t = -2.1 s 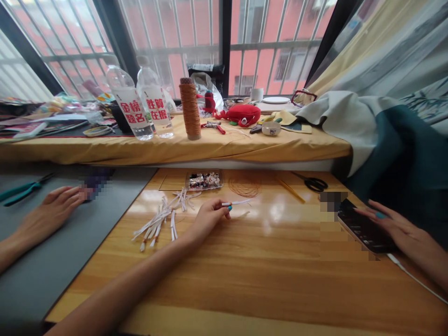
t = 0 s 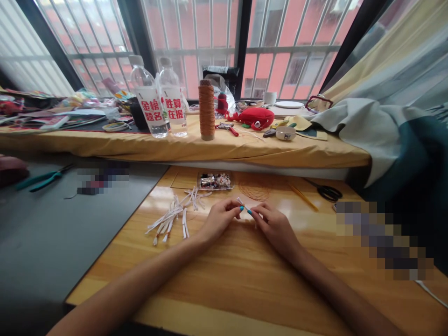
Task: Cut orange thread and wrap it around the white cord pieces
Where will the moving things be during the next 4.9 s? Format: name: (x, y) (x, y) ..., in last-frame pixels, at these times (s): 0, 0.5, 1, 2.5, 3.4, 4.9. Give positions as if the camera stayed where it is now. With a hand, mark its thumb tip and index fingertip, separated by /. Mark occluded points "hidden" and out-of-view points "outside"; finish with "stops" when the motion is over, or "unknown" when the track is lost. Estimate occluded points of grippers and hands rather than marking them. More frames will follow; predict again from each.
left hand: (242, 209)/(244, 211) (244, 213)/(248, 216) (239, 210)/(246, 210) (244, 208)/(245, 208) (243, 215)/(252, 214) (241, 217)/(250, 218)

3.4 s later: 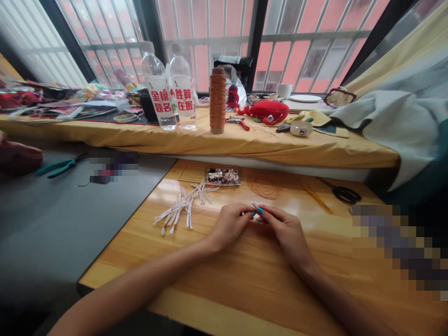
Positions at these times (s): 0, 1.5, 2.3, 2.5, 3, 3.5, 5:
left hand: (252, 212)/(262, 212) (250, 214)/(260, 216) (248, 215)/(253, 216) stops
right hand: (260, 211)/(255, 206) (258, 212)/(255, 207) (257, 213)/(255, 212) (255, 215)/(251, 213) (256, 215)/(255, 214) (258, 217)/(252, 216) (258, 218)/(253, 218)

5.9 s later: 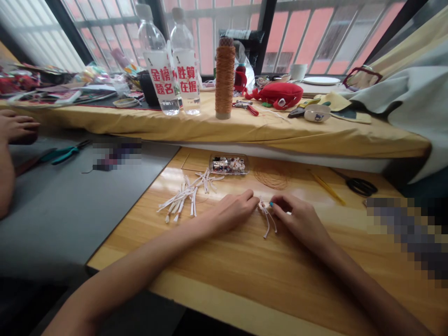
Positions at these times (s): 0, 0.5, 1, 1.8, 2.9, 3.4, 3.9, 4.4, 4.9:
white cord piece wrapped with orange thread: (265, 212) (264, 214) (270, 215) (263, 222) (279, 223) (273, 217) (260, 209) (257, 206) (262, 205)
left hand: (251, 206)/(253, 206) (252, 210)/(252, 209) (256, 208)/(256, 212) (258, 196)/(257, 207) (273, 200)/(262, 213) (272, 202)/(261, 214) (262, 191)/(254, 198) (263, 192)/(264, 202) (258, 211)/(260, 203)
right hand: (273, 205)/(271, 205) (274, 204)/(273, 208) (271, 205)/(264, 198) (266, 213)/(262, 215) (268, 223)/(281, 241) (264, 224)/(288, 240) (267, 216)/(269, 197) (260, 214)/(251, 216) (268, 210)/(264, 212)

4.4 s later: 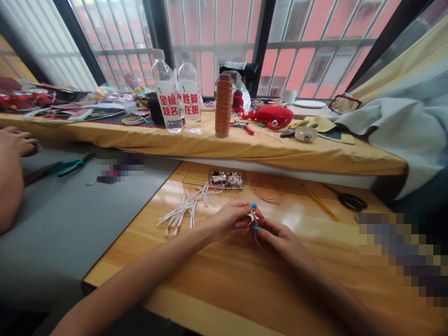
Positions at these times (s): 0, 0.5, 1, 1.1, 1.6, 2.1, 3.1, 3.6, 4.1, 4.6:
white cord piece wrapped with orange thread: (253, 220) (258, 219) (258, 221) (259, 219) (265, 216) (263, 217) (263, 232) (265, 234) (263, 233) (267, 237)
left hand: (258, 207)/(259, 216) (254, 225)/(256, 217) (252, 221)/(257, 217) (255, 223)/(259, 213) (259, 215)/(261, 216) (260, 210)/(259, 217) (261, 219)/(263, 218) (256, 221)/(263, 217) (251, 228)/(250, 228) (251, 229)/(252, 228)
right hand: (255, 228)/(248, 230) (263, 224)/(260, 227) (263, 225)/(262, 231) (266, 224)/(264, 227) (270, 222)/(273, 229) (269, 224)/(270, 233) (263, 222)/(255, 223) (265, 226)/(260, 229) (266, 228)/(269, 234) (268, 229)/(272, 235)

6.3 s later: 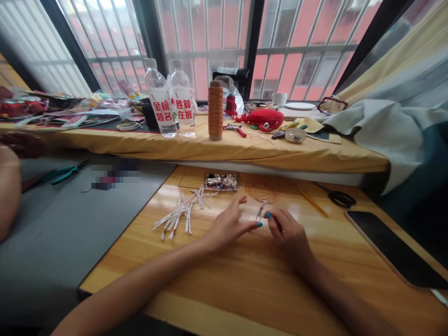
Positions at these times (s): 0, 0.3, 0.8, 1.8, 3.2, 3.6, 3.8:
white cord piece wrapped with orange thread: (260, 213) (253, 211) (246, 211) (256, 213) (260, 221) (258, 237) (255, 238)
left hand: (258, 224)/(248, 200) (253, 219)/(255, 228) (250, 212)/(252, 226) (249, 216)/(238, 230) (256, 219)/(254, 228) (253, 223)/(249, 230) (251, 221)/(247, 228)
right hand: (269, 217)/(263, 219) (259, 219)/(255, 211) (256, 223)/(247, 222) (274, 214)/(271, 217) (260, 225)/(259, 234) (257, 234)/(257, 245) (255, 234)/(260, 250)

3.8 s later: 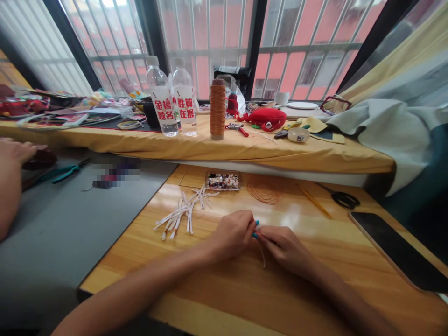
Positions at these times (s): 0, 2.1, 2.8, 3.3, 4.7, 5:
white cord piece wrapped with orange thread: (258, 239) (240, 196) (243, 197) (245, 200) (249, 201) (248, 201)
black-handled scissors: (339, 198) (326, 215) (258, 229) stops
flat yellow stick: (317, 204) (303, 201) (288, 200) stops
left hand: (253, 221)/(250, 229) (246, 200)/(249, 198) (244, 198)/(244, 204) (249, 200)/(248, 207) (248, 204)/(249, 209) (248, 205)/(248, 210)
right hand: (258, 235)/(263, 251) (323, 209)/(338, 224) (247, 228)/(260, 241) (247, 229)/(260, 242) (247, 231)/(263, 249) (246, 232)/(263, 252)

